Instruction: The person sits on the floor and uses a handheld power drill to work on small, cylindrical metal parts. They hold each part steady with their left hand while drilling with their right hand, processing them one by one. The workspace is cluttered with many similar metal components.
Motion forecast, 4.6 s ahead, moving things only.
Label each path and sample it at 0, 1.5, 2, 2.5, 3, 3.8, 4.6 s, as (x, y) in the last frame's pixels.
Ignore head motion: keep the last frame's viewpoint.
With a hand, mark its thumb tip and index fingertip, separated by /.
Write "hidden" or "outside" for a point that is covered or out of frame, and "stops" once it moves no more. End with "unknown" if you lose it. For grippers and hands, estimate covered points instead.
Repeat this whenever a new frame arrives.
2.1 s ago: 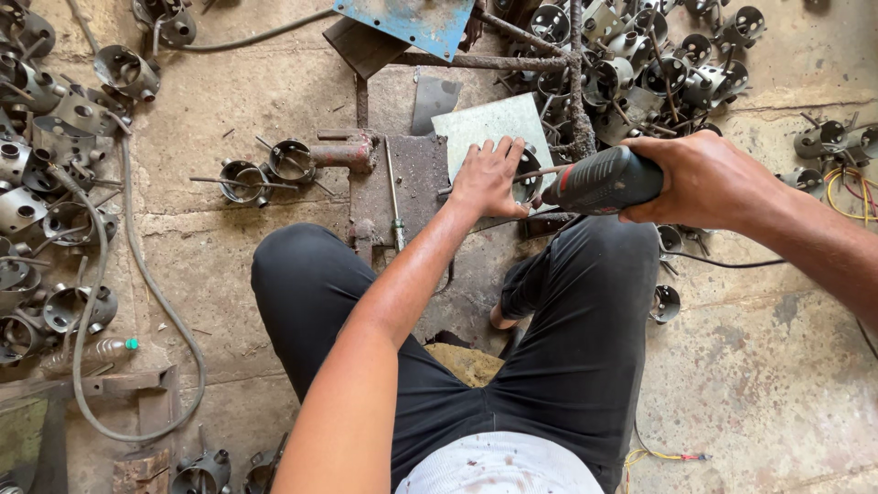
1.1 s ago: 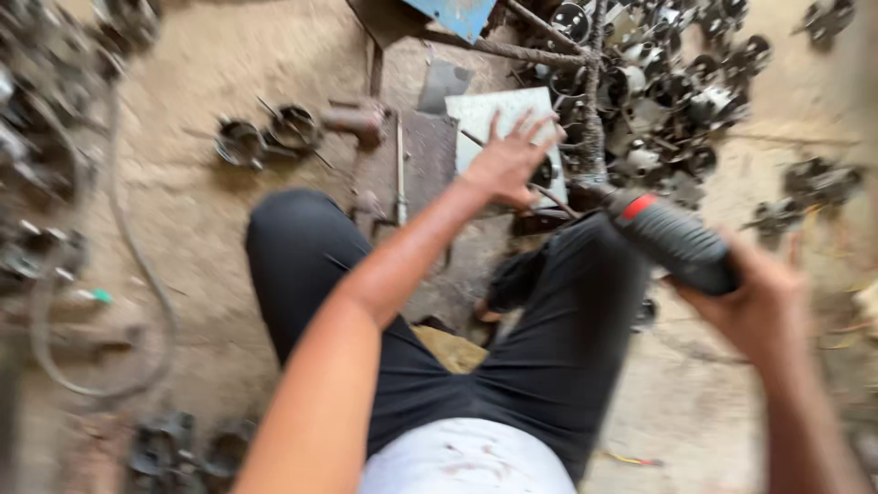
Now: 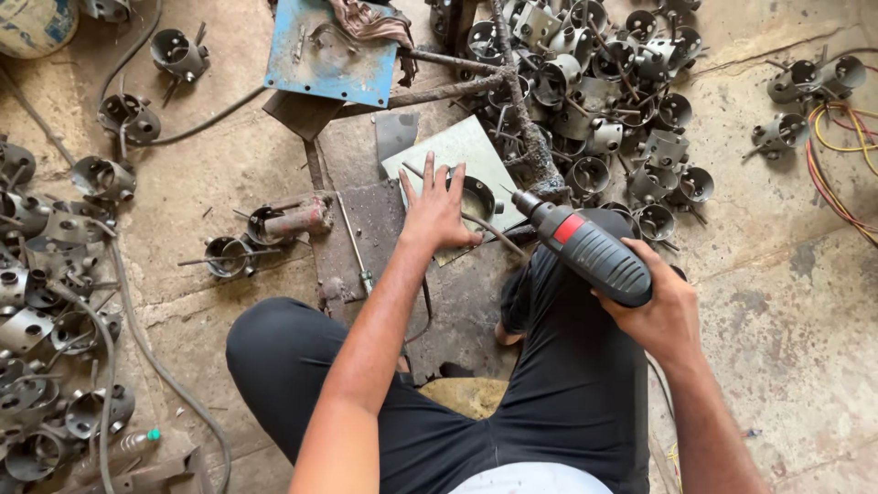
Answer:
dark gray power drill with red band: (590, 252) (579, 237) (540, 162) (531, 165) (535, 165) (530, 176) (526, 177)
right hand: (597, 291)/(627, 236) (600, 283)/(596, 211) (577, 192)/(547, 144) (564, 180)/(536, 139) (573, 181)/(545, 139) (580, 173)/(535, 140) (577, 173)/(534, 144)

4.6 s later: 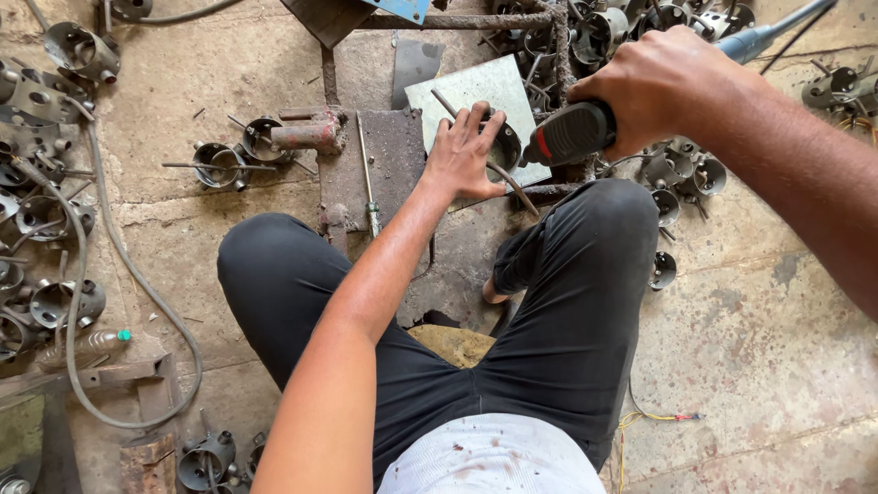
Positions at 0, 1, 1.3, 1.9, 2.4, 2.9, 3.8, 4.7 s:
dark gray power drill with red band: (571, 134) (572, 130) (582, 126) (587, 127) (593, 107) (590, 108) (594, 102) (654, 158)
left hand: (499, 193)/(495, 113) (500, 193)/(495, 111) (499, 193)/(494, 112) (501, 191)/(495, 112) (507, 183)/(492, 109) (510, 188)/(495, 109) (509, 186)/(497, 109) (508, 169)/(507, 103)
right hand: (628, 140)/(588, 99) (622, 143)/(600, 101) (637, 145)/(604, 82) (629, 163)/(602, 82) (601, 142)/(619, 89) (594, 144)/(613, 91) (598, 141)/(627, 90) (671, 198)/(693, 135)

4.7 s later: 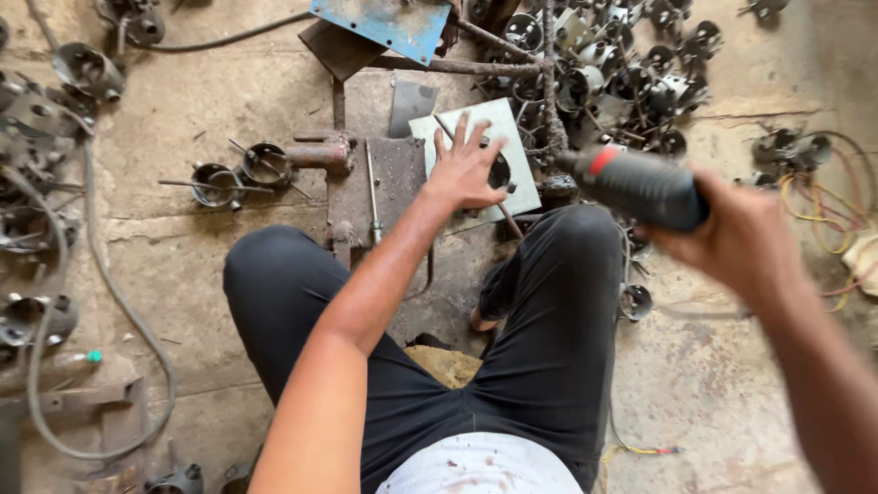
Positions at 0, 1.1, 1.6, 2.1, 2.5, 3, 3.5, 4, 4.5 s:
dark gray power drill with red band: (638, 187) (622, 258) (597, 241) (580, 235) (580, 236) (583, 148) (578, 163) (575, 150) (570, 150)
left hand: (502, 200)/(500, 140) (484, 133)/(463, 91) (488, 210)/(495, 149) stops
right hand: (655, 222)/(671, 167) (601, 293)/(660, 262) (607, 283)/(633, 228) (601, 281)/(605, 217) (603, 280)/(605, 215) (607, 190)/(608, 116) (605, 195)/(612, 134) (607, 185)/(604, 113) (589, 187)/(609, 121)

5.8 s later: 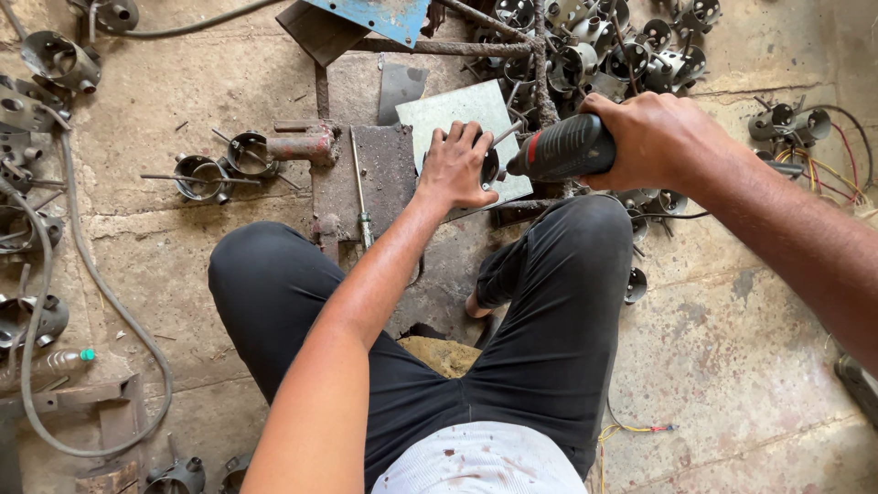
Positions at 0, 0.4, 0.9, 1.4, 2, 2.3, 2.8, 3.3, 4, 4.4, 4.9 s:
dark gray power drill with red band: (565, 148) (561, 151) (557, 153) (557, 155) (552, 157) (549, 163) (558, 158) (556, 157) (560, 135) (564, 131) (569, 128)
right hand: (598, 176)/(591, 116) (597, 174)/(583, 121) (598, 175)/(569, 123) (598, 176)/(571, 122) (594, 169)/(560, 123) (602, 160)/(558, 131) (601, 170)/(569, 116) (584, 197)/(564, 133) (567, 173)/(588, 136) (572, 163)/(590, 126) (576, 164)/(594, 124)

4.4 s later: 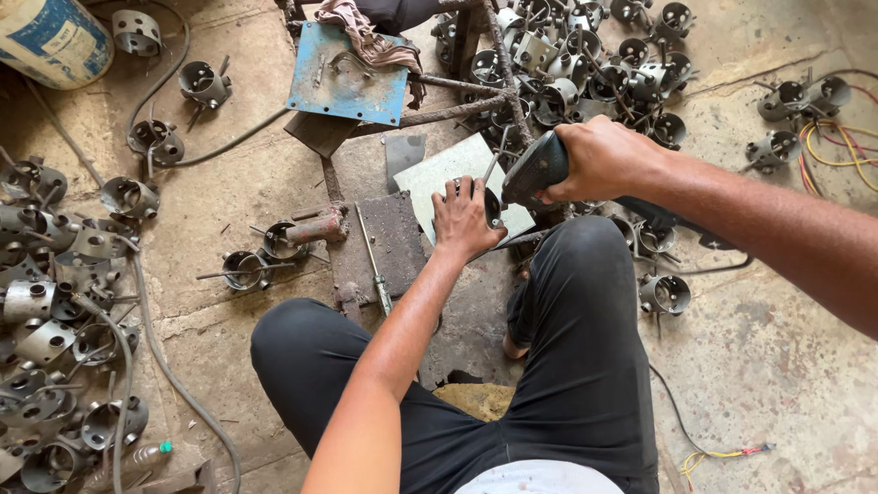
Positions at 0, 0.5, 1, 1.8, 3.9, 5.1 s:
dark gray power drill with red band: (538, 169) (540, 165) (618, 180) (625, 277) hidden (649, 267)
cylindrical metal part with rod: (477, 204) (476, 204) (475, 212) (458, 214) hidden hidden
cylindrical metal part with rod: (244, 270) (244, 270) (244, 270) (244, 270) (254, 270) (255, 292)
left hand: (501, 236)/(476, 182) (501, 236)/(475, 181) (482, 186)/(471, 170) (435, 195)/(428, 192) (300, 287)/(286, 257) (241, 284)/(235, 285)
right hand: (551, 195)/(561, 159) (553, 195)/(563, 157) (634, 226)/(644, 173) (603, 304)/(662, 273) unknown

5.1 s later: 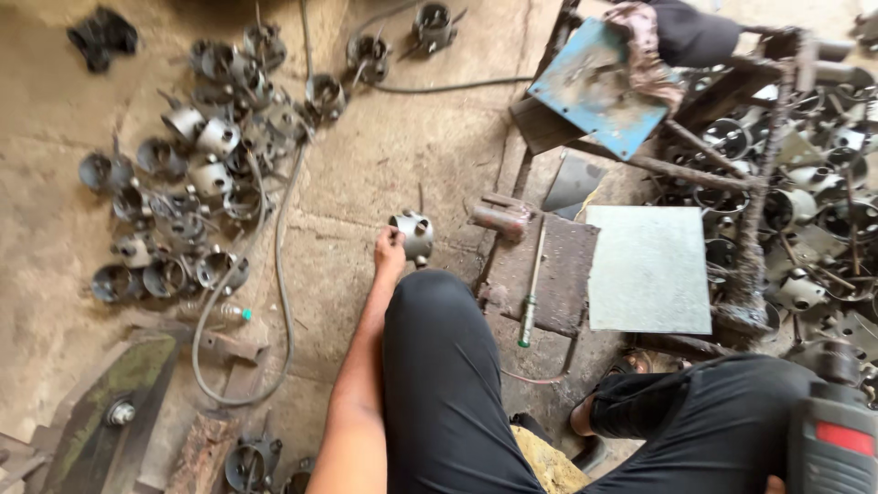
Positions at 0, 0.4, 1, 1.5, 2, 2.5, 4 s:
dark gray power drill with red band: (837, 446) (837, 452) (869, 478) (858, 478) (859, 439) (826, 406) (788, 394)
cylindrical metal part with rod: hidden (482, 119) (642, 264) (650, 268) (645, 274) (659, 273) (662, 263)
cylindrical metal part with rod: (412, 236) (453, 142) (621, 271) hidden hidden hidden hidden
left hand: (405, 224)/(398, 221) (411, 115)/(423, 110) (643, 261)/(615, 237) (666, 311)/(678, 243) (673, 322)/(680, 241) (684, 314)/(683, 240) (682, 306)/(681, 237)
right hand: (767, 434)/(842, 462) (785, 458)/outside outside outside (850, 477)/outside (819, 451)/outside (808, 456)/(834, 390)

